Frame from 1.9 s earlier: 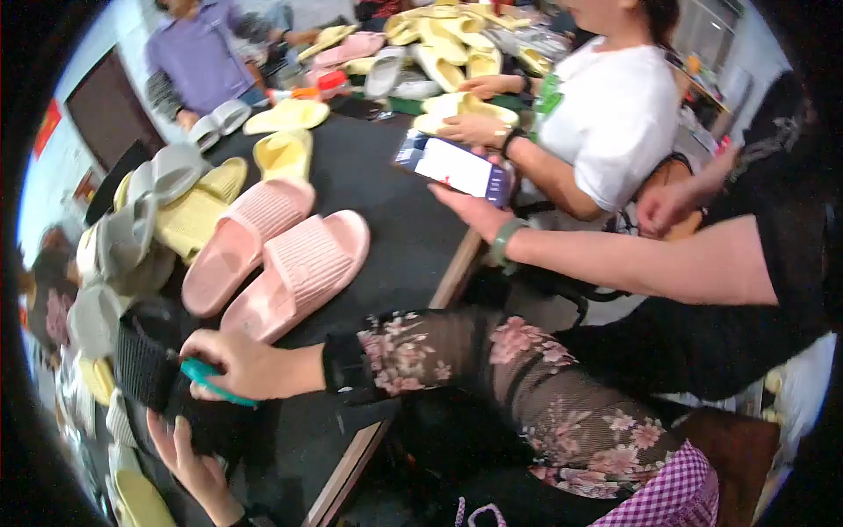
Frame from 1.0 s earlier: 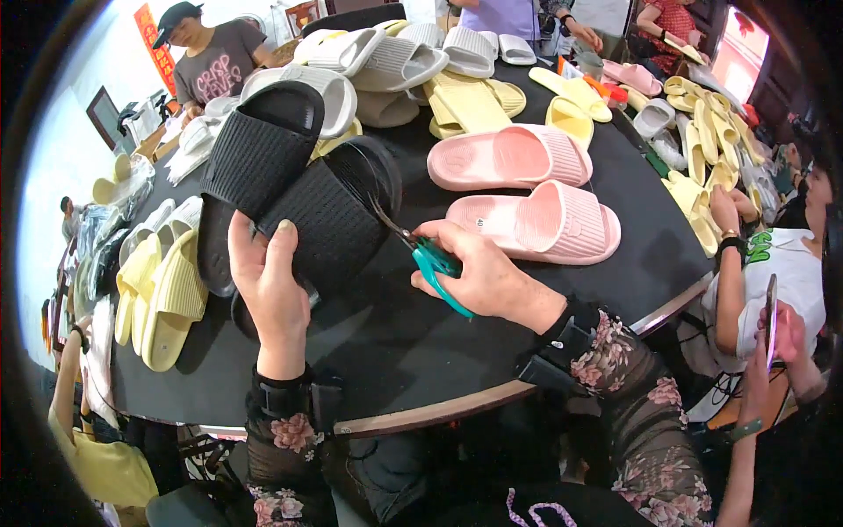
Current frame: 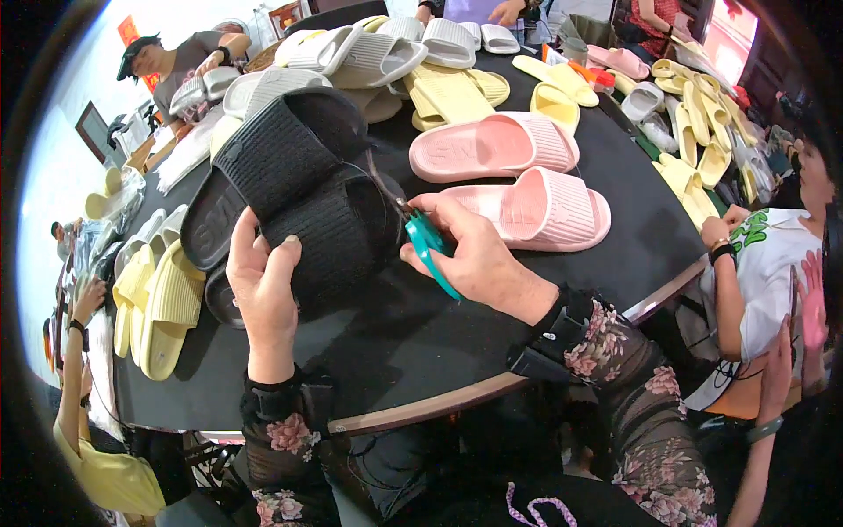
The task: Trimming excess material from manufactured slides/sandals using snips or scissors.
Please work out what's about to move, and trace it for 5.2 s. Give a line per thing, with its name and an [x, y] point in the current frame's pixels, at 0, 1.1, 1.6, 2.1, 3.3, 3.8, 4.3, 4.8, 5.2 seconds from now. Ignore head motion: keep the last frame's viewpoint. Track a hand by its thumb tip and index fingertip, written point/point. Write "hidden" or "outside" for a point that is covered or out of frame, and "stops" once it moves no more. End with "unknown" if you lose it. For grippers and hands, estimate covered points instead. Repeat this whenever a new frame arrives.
teal-handled scissors: [419, 231] [423, 222] [427, 220] [428, 218] [633, 177] [522, 213] [513, 196] [521, 189] [503, 202]
pair of black slides: [295, 204] [318, 212] [316, 212] [315, 213] [516, 99] [555, 113] stops
left hand: [288, 239]/[265, 195] [313, 268]/[302, 210] [316, 271]/[305, 215] [316, 271]/[307, 214] [547, 86]/[498, 48] [426, 257]/[402, 171] [471, 219]/[469, 186] [450, 186]/[438, 153] [181, 318]/[176, 319]
right hand: [405, 251]/[415, 209] [412, 239]/[426, 196] [414, 235]/[428, 192] [418, 230]/[429, 190] [633, 173]/[602, 125] [503, 234]/[491, 186] [499, 210]/[487, 172] [507, 190]/[494, 169] [487, 207]/[477, 185]

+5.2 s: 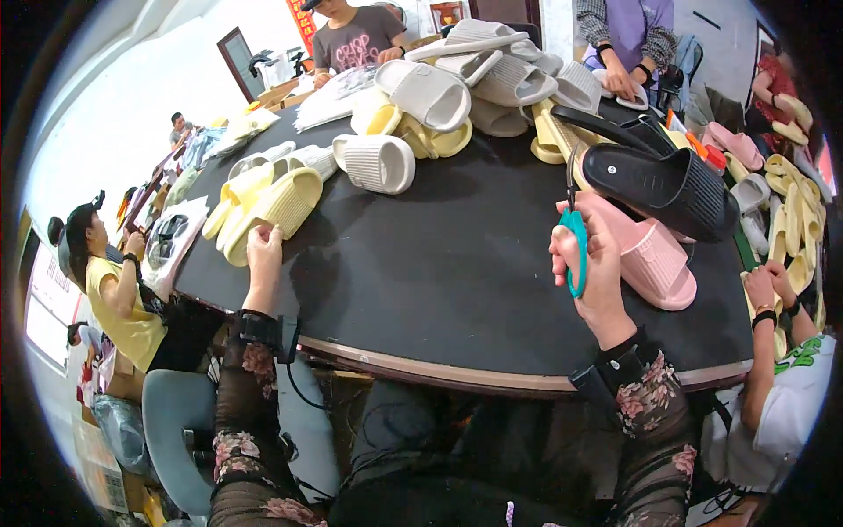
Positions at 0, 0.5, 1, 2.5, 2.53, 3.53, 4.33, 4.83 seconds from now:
teal-handled scissors: [573, 229] [574, 234] [554, 227] [504, 242] [501, 242] [495, 259] stops
yellow ribbed slide: [277, 211] [312, 241] [298, 249] [427, 218] [424, 215] [429, 222] [429, 229] [427, 231]
yellow ribbed slide: [245, 204] [245, 204] [296, 207] [374, 164] [371, 163] [391, 166] stops
left hand: [275, 226]/[270, 226] [285, 217]/[288, 216] [257, 237]/[262, 219] [397, 216]/[385, 178] [393, 216]/[382, 176] [399, 224]/[383, 182] [402, 226]/[389, 185] [403, 231]/[389, 187]
right hand: [557, 227]/[557, 209] [558, 232]/[558, 214] [524, 231]/[532, 206] [487, 255]/[495, 221] [487, 257]/[495, 224] [488, 272]/[495, 241] stops

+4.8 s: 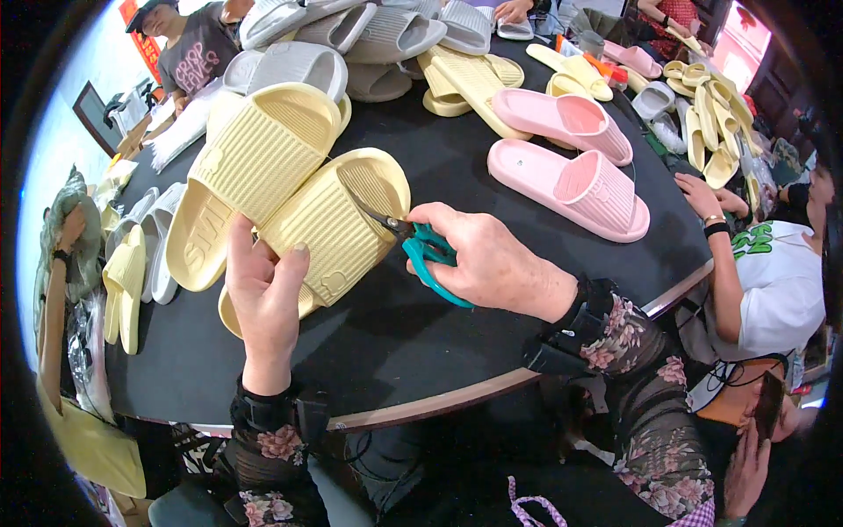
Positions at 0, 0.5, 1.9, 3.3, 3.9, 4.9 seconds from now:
teal-handled scissors: [419, 241] [428, 215] [438, 202] [440, 231] [442, 209] [444, 215]
yellow ribbed slide: [323, 237] [338, 257] [351, 265] [461, 54] [481, 73] [481, 73]
yellow ribbed slide: [248, 175] [293, 172] [313, 169] outside [507, 125] [507, 125]
left hand: [294, 249]/[258, 197] [310, 259]/[293, 202] [330, 273]/[319, 209] [504, 31]/outside [247, 170]/[245, 154] [133, 285]/[125, 283]
right hand: [419, 259]/[414, 221] [430, 235]/[429, 189] [436, 217]/[437, 172] [418, 224]/[422, 223] [430, 221]/[430, 209] [433, 233]/[434, 218]

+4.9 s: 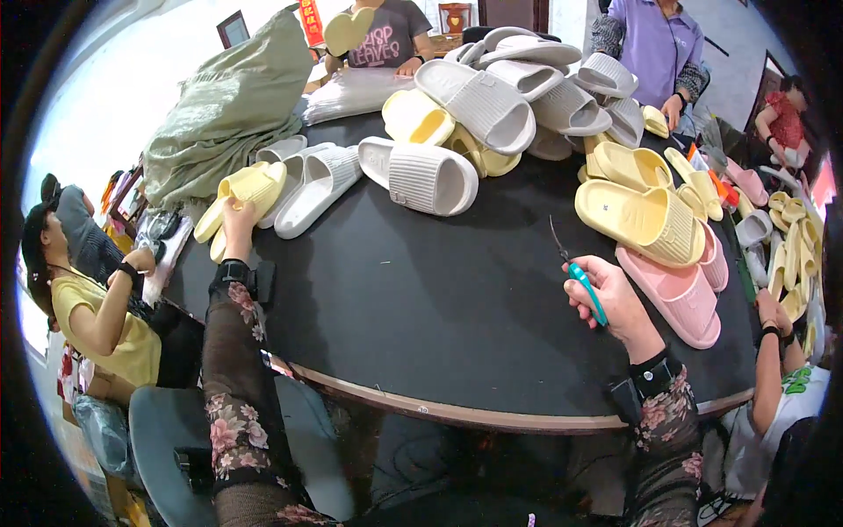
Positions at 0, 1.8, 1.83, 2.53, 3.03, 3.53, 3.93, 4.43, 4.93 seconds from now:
teal-handled scissors: [577, 274] [593, 256] [594, 256] [555, 294] [554, 296] [575, 276] [574, 276] [577, 273] [582, 270]
pair of yellow slides: [244, 200] [495, 234] [509, 229] [484, 215] [497, 222] [503, 229] [512, 238] [510, 237] [504, 236]
left hand: [247, 203]/[239, 197] [466, 247]/[456, 200] [480, 242]/[470, 196] [464, 240]/[439, 191] [474, 256]/[454, 202] [473, 248]/[469, 213] [481, 253]/[485, 233] [488, 257]/[492, 234] [488, 260]/[494, 237]
right hand: [566, 285]/[566, 274] [584, 269]/[584, 236] [583, 269]/[584, 234] [546, 312]/[555, 276] [546, 310]/[555, 280] [567, 289]/[581, 256] stops

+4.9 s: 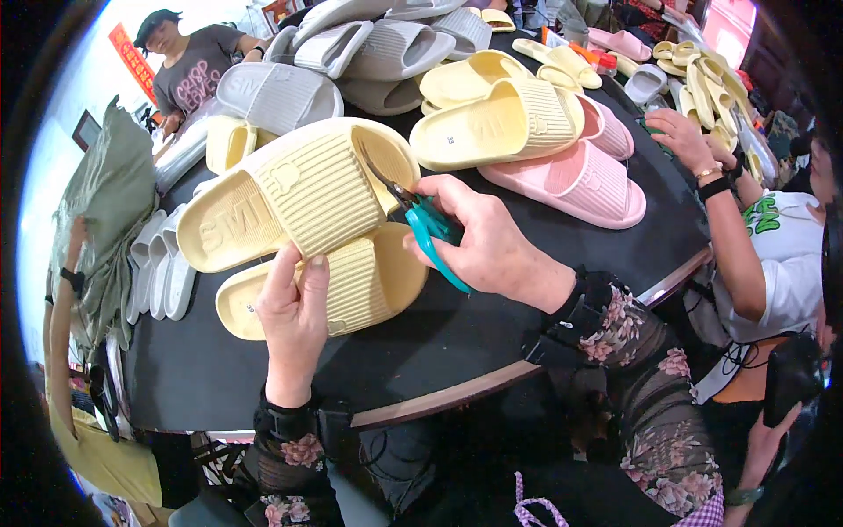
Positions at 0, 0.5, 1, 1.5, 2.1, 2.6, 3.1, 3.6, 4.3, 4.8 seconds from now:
teal-handled scissors: [421, 217] [422, 216] [421, 216] [421, 203] [426, 194] [394, 218] [426, 211] [422, 215] [418, 204] [418, 203]
pair of yellow slides: [308, 231] [308, 228] [305, 230] [308, 229] [301, 212] [459, 60] [530, 89] stops
light grey ribbed slide: hidden hidden hidden hidden hidden [215, 213] [215, 213] [244, 207] [265, 245] [265, 219]
left hand: [314, 260]/[311, 231] [322, 264]/[318, 236] [319, 265]/[315, 238] [305, 261]/[303, 234] [277, 233]/[275, 210] [495, 68]/[451, 7] [325, 145]/[293, 99] [234, 192]/[219, 186] [254, 214]/[263, 172] [291, 174]/[295, 155]
right hand: [412, 241]/[417, 194] [414, 232]/[417, 185] [413, 230]/[416, 188] [407, 221]/[415, 183] [414, 203]/[421, 188] [390, 231]/[389, 220] [417, 229]/[420, 214] [412, 235]/[415, 219] [406, 221]/[409, 205] [404, 219]/[405, 201]

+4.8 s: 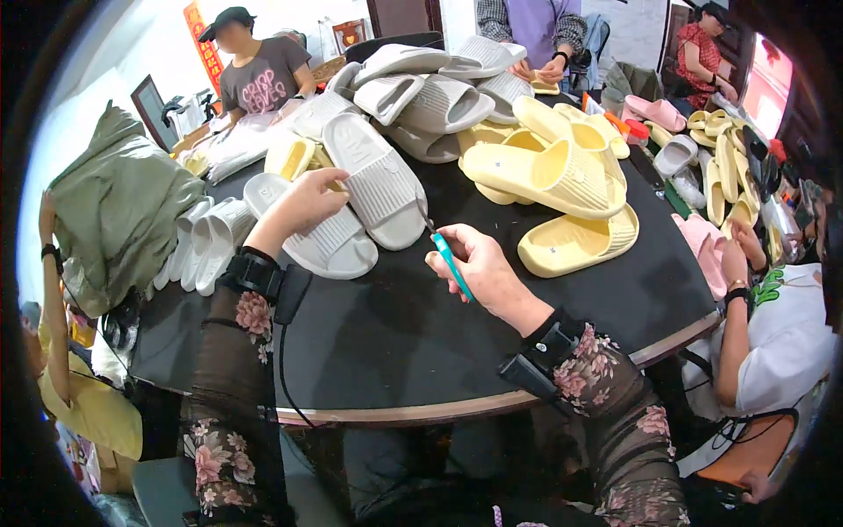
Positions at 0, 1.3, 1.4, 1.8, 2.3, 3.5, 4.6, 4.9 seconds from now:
teal-handled scissors: [441, 245] [434, 243] [437, 245] [449, 238] [423, 274] [439, 251] [452, 240] [449, 241]
light grey ribbed slide: [314, 231] [367, 326] [381, 330] [378, 261] [344, 235] [361, 260] [368, 272] [372, 274]
light grey ribbed slide: [375, 180] [393, 267] [397, 263] [342, 192] [278, 205] [335, 195] [357, 197] [359, 196]
left hand: [340, 198]/[346, 182] [367, 288]/[378, 260] [374, 285]/[378, 262] [346, 238]/[342, 207] [325, 245]/[296, 209] [342, 254]/[337, 219] [350, 256]/[358, 236] [347, 258]/[355, 236]
right hand: [427, 256]/[432, 242] [421, 256]/[429, 233] [428, 257]/[436, 235] [435, 250]/[446, 216] [418, 295]/[424, 256] [429, 273]/[440, 233] [438, 257]/[455, 220] [434, 254]/[452, 220]

